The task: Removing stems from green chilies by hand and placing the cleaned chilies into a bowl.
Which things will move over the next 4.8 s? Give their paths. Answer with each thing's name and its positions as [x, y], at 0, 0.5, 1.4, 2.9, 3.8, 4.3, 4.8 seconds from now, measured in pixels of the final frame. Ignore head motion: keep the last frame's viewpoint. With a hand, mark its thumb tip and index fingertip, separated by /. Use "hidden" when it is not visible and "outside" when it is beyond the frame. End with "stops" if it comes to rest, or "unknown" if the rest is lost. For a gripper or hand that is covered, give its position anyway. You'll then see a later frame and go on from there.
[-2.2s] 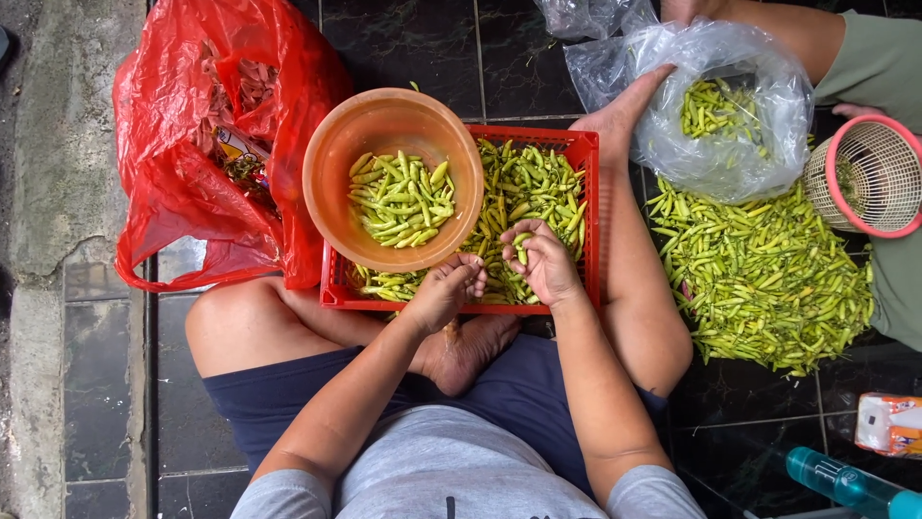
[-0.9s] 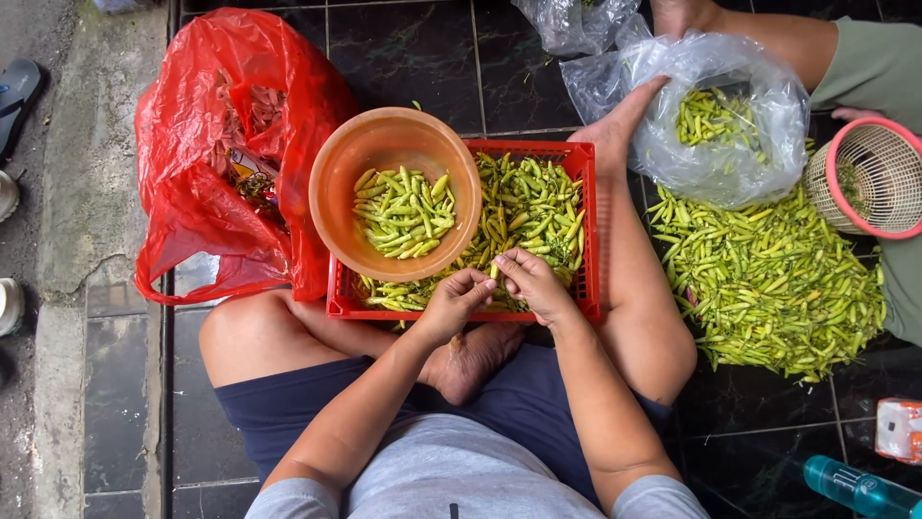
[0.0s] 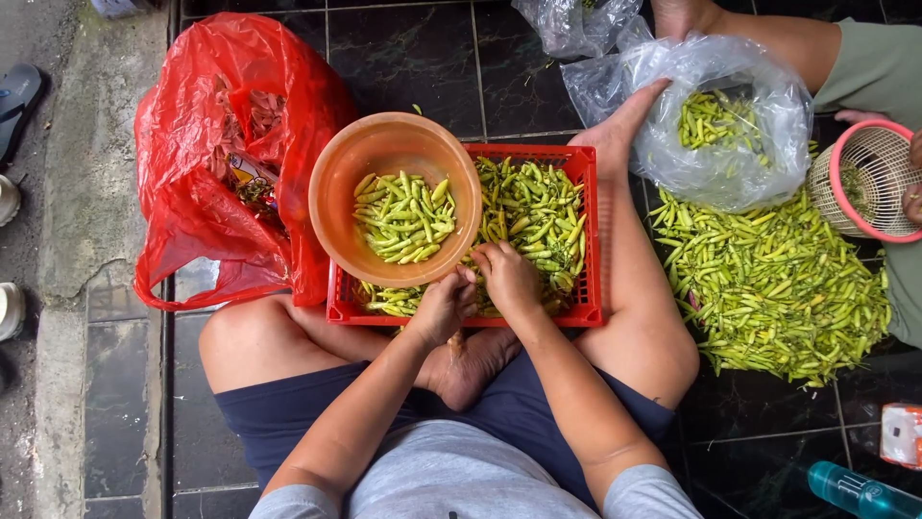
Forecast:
small handful of green chilies: [497, 276] [499, 283] [508, 271] hidden [505, 284] [532, 260] [548, 258]
left hand: [467, 277]/[474, 274] [482, 262]/[485, 263] [487, 271]/[484, 271] [470, 271]/[473, 270] [478, 264]/[479, 265] [472, 267]/[468, 266] [494, 262]/[484, 279]
right hand: [475, 253]/[481, 251] [485, 278]/[487, 278] [498, 262]/[494, 254] [497, 269]/[497, 265] [493, 258]/[486, 261] [538, 240]/[534, 237] [551, 225]/[539, 230]

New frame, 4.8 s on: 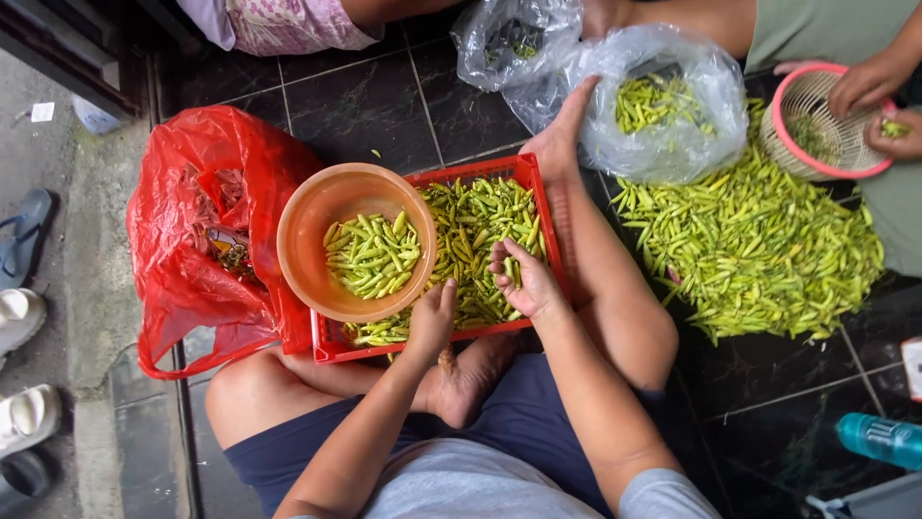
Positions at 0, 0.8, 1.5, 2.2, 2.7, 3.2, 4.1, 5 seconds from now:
orange plastic bowl: [357, 242] [357, 242] [357, 242] [357, 242] [357, 242] [361, 235] [241, 210] [240, 249]
small handful of green chilies: [511, 270] [493, 283] [483, 275] [481, 287] [405, 247] hidden hidden hidden
left hand: [457, 283]/[454, 300] [470, 285]/[451, 288] [475, 290]/[473, 286] [462, 287]/[464, 289] [417, 309]/[423, 317] [386, 325]/[388, 318] [248, 305]/[234, 335] [249, 324]/[244, 362]
right hand: [508, 238]/[497, 244] [479, 263]/[475, 259] [478, 266]/[476, 266] [474, 268]/[468, 270] [398, 217]/[398, 213] [452, 210]/[452, 198] [395, 289]/[399, 257] [394, 282]/[388, 267]

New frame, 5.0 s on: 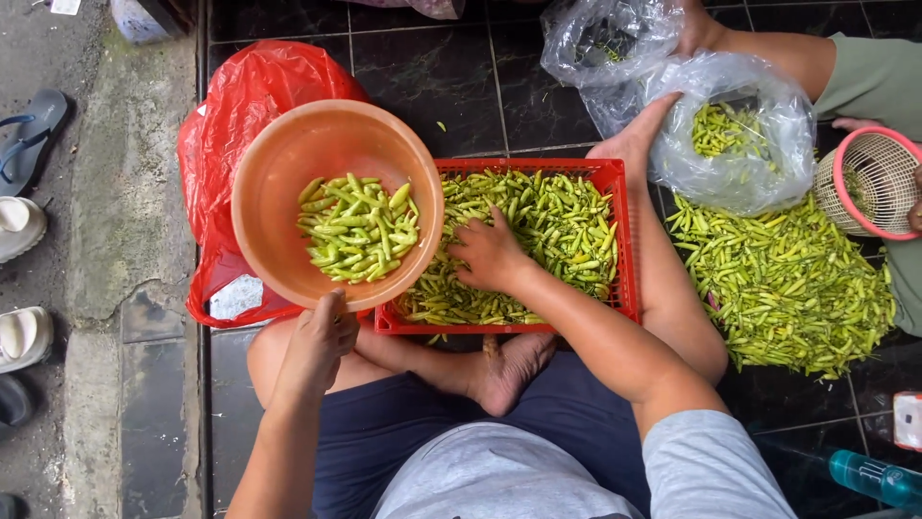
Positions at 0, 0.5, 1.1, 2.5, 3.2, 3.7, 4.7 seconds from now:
orange plastic bowl: [337, 205] [393, 209] [436, 220] [453, 226] stops
yellowish green chili: hidden hidden hidden hidden hidden [544, 279] [589, 209]
left hand: [342, 286]/[336, 326] [391, 281]/[387, 317] [432, 275]/[432, 312] [332, 246]/[338, 230] [517, 362]/[515, 333] [523, 312]/[529, 306] [477, 355]/[488, 354]
right hand: [458, 265]/[451, 249] [501, 279]/[502, 268] [540, 282]/[539, 264] [578, 256]/[580, 246] [570, 258]/[572, 252] [556, 281]/[553, 273] [582, 214]/[571, 211]

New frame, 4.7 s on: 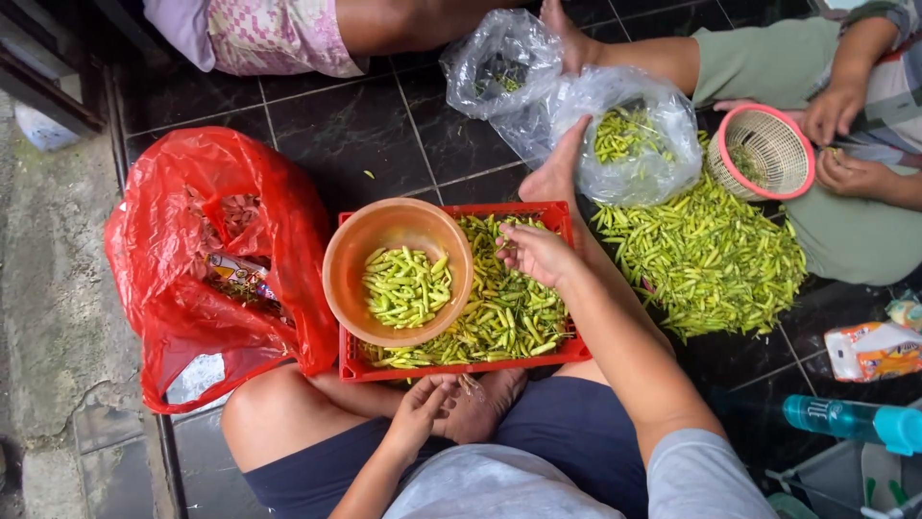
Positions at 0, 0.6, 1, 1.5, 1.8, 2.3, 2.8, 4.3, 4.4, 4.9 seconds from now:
yellowish green chili: [509, 231] [535, 197] [468, 158] stops
green chili: hidden hidden hidden hidden [491, 306] [478, 325] [483, 331] [476, 359] [485, 345] hidden
left hand: [445, 386]/[456, 382] [404, 365]/[414, 355] [420, 378]/[430, 370] [443, 375]/[452, 367] [472, 353]/[477, 345] [469, 338]/[476, 332] [465, 334]/[474, 341] [478, 375]/[472, 381] [476, 375]/[466, 386] [451, 379]/[457, 389]
right hand: [508, 229]/[499, 228] [538, 207]/[535, 196] [512, 241]/[504, 239] [503, 263]/[504, 247] [493, 308]/[488, 286] [475, 327]/[480, 315] [473, 335]/[481, 328] [469, 341]/[469, 355] [481, 325]/[477, 346] [502, 298]/[501, 295]

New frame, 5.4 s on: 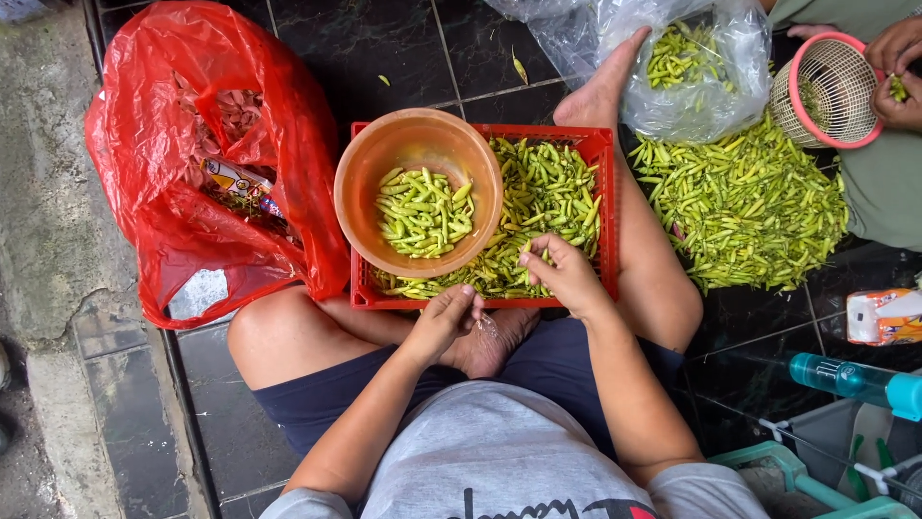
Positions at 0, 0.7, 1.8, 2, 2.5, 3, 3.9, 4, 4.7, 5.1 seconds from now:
green chili: [536, 259] [497, 293] hidden hidden hidden hidden hidden hidden hidden hidden
green chili: hidden hidden [545, 255] [535, 266] [512, 293] [537, 287] hidden hidden hidden hidden
green chili: hidden hidden hidden hidden hidden hidden [508, 286] [509, 292] [502, 315] [536, 257]
left hand: [468, 285]/[481, 305] [494, 309]/[489, 330] [479, 313]/[492, 314] [501, 286]/[510, 298] [499, 298]/[504, 307] [481, 304]/[485, 315] [511, 305]/[515, 312] [508, 311]/[509, 321] [505, 324]/[502, 338] [466, 320]/[467, 315]
right hand: [522, 257]/[521, 252] [497, 296]/[494, 297] [537, 261]/[544, 254] [543, 259]/[535, 261] [510, 292]/[500, 283] [538, 268]/[530, 267] [516, 288]/[508, 282] [513, 292]/[507, 289] [503, 302]/[496, 304] [522, 261]/[515, 253]

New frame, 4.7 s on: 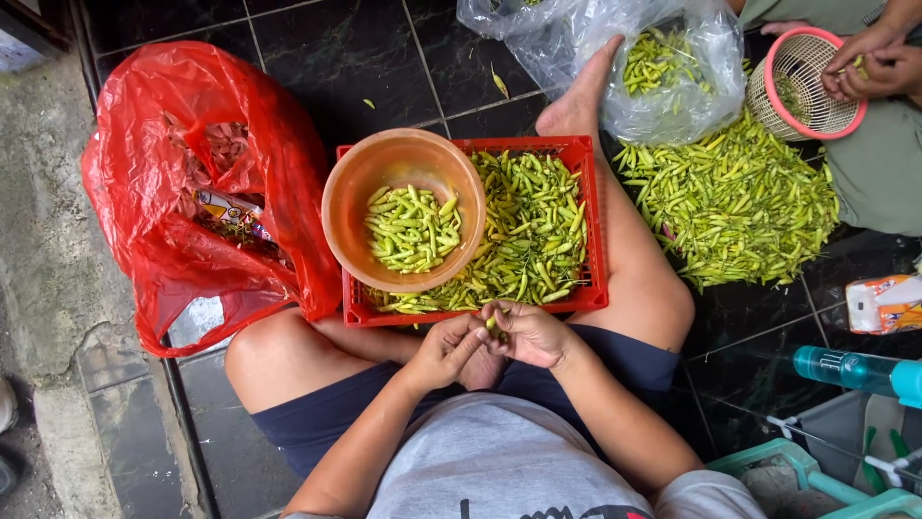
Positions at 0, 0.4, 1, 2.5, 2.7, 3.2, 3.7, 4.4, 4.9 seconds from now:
green chili: [491, 324] [523, 266] hidden hidden hidden hidden hidden hidden hidden
green chili: hidden hidden hidden hidden [507, 271] [494, 296] [506, 292] hidden hidden
green chili: hidden hidden hidden hidden hidden hidden hidden [526, 281] [494, 324]
left hand: [493, 333]/[492, 347] [456, 332]/[457, 326] [457, 329]/[462, 329] [455, 327]/[465, 334] [459, 313]/[465, 323] [479, 303]/[483, 306] [466, 301]/[463, 306] [455, 325]/[461, 323] [487, 320]/[484, 319]
right hand: [493, 312]/[486, 315] [510, 270]/[503, 263] [491, 263]/[489, 259] [495, 282]/[497, 270] [502, 279]/[505, 266] [493, 303]/[489, 290] [517, 285]/[511, 276] [512, 283]/[521, 274] [494, 332]/[495, 326]

